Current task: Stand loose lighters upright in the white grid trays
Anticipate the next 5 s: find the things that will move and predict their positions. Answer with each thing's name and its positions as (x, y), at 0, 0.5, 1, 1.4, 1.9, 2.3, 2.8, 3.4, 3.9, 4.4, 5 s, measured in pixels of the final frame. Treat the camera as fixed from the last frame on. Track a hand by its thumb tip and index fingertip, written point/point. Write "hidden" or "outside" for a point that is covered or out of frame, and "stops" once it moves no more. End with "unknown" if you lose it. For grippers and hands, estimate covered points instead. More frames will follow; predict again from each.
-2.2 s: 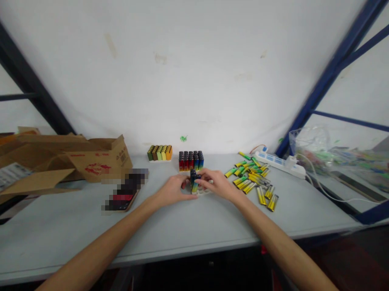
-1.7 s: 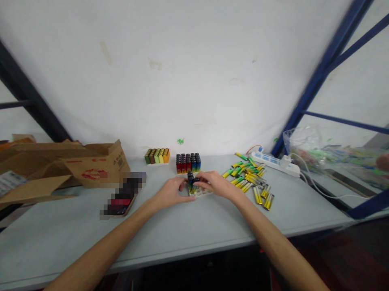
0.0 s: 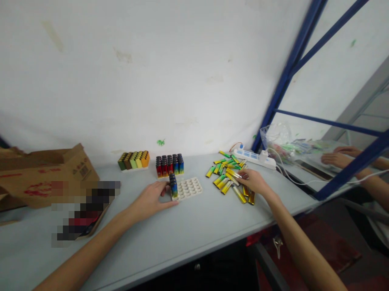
green and yellow lighter: hidden hidden (238, 163) (211, 154) (184, 168) (190, 173) (186, 175) (168, 194) (165, 197) (166, 197) (166, 202)
right hand: (237, 178)/(237, 176) (240, 170)/(238, 170) (236, 167)/(235, 166) (210, 154)/(211, 155) (189, 167)/(189, 171) (193, 165)/(196, 176) (192, 161)/(186, 172) (179, 182)/(179, 178) (178, 190)/(176, 184) (175, 193)/(175, 190) (189, 177)/(192, 179)

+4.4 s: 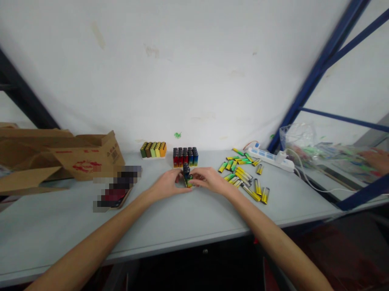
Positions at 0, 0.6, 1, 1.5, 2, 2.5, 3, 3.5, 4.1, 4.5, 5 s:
green and yellow lighter: hidden hidden (219, 167) (211, 165) (211, 160) (215, 162) (201, 168) (194, 173) stops
green and yellow lighter: hidden hidden hidden hidden hidden hidden hidden hidden hidden (229, 175) (218, 168)
left hand: (192, 189)/(184, 181) (191, 189)/(184, 180) (190, 190)/(183, 181) (191, 190)/(182, 181) (187, 195)/(180, 185) stops
right hand: (189, 182)/(189, 179) (202, 169)/(204, 171) (215, 168)/(215, 169) (214, 170)/(210, 158) (207, 157)/(206, 164) (208, 158)/(213, 168) (198, 167)/(196, 164) (191, 173)/(190, 167) (208, 167)/(205, 164) (232, 178)/(229, 172) (220, 170)/(220, 166)

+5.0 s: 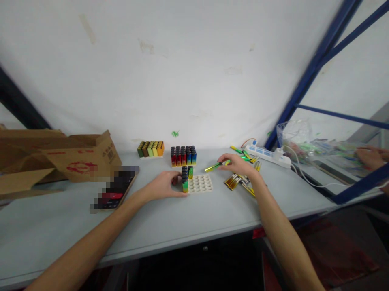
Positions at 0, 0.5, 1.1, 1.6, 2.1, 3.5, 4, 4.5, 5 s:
green and yellow lighter: (216, 166) (215, 159) (212, 163) (201, 162) (193, 174) stops
green and yellow lighter: hidden hidden (227, 163) (227, 163) (227, 163) (227, 160) (212, 157) (218, 159) (211, 160)
right hand: (219, 168)/(218, 164) (215, 151)/(214, 151) (205, 160)/(211, 170) (200, 164)/(195, 162) (192, 175)/(194, 169) (223, 161)/(226, 159) (210, 157)/(209, 157) (209, 155)/(217, 166) (209, 154)/(209, 160)

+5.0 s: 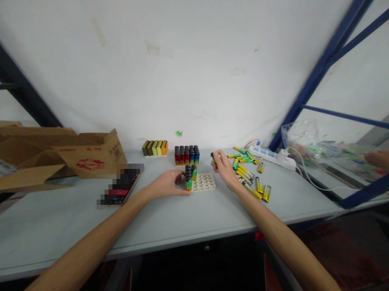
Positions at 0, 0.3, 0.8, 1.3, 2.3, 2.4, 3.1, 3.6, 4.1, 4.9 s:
green and yellow lighter: (214, 160) (204, 167) (198, 176) stops
green and yellow lighter: (235, 164) (235, 164) (235, 164) (235, 164) (232, 162) (228, 161) (218, 156) (217, 160) (218, 161) (206, 164)
right hand: (213, 154)/(212, 160) (203, 164)/(203, 162) (197, 174)/(197, 170) (196, 178)/(198, 175) (232, 163)/(232, 159) (232, 163)/(229, 158) (216, 157)/(218, 156) (214, 154)/(214, 158) (216, 152)/(218, 166) (206, 160)/(203, 161)

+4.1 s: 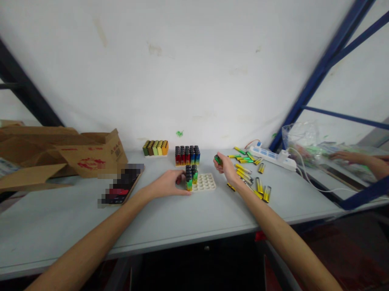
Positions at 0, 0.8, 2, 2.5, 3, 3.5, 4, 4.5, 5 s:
green and yellow lighter: (218, 161) (207, 164) (197, 179) stops
green and yellow lighter: hidden hidden hidden hidden hidden (238, 152) (230, 159) (230, 159) (218, 153)
right hand: (217, 153)/(218, 166) (206, 161)/(204, 162) (194, 180)/(200, 179) (204, 175)/(206, 175) unknown

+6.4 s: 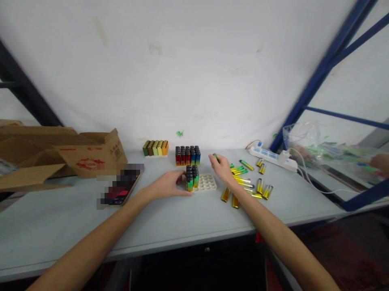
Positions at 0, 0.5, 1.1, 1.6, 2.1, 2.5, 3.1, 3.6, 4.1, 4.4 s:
green and yellow lighter: (216, 158) (207, 167) (198, 179) (195, 182) stops
green and yellow lighter: hidden hidden hidden hidden (226, 169) (224, 161) (221, 158) (222, 158) (210, 165) (203, 169)
right hand: (209, 155)/(213, 164) (204, 164)/(204, 164) (197, 181)/(199, 173) (204, 170)/(208, 167) (226, 167)/(225, 165) (222, 164)/(224, 161) (220, 151)/(218, 158) (215, 154)/(221, 165) unknown

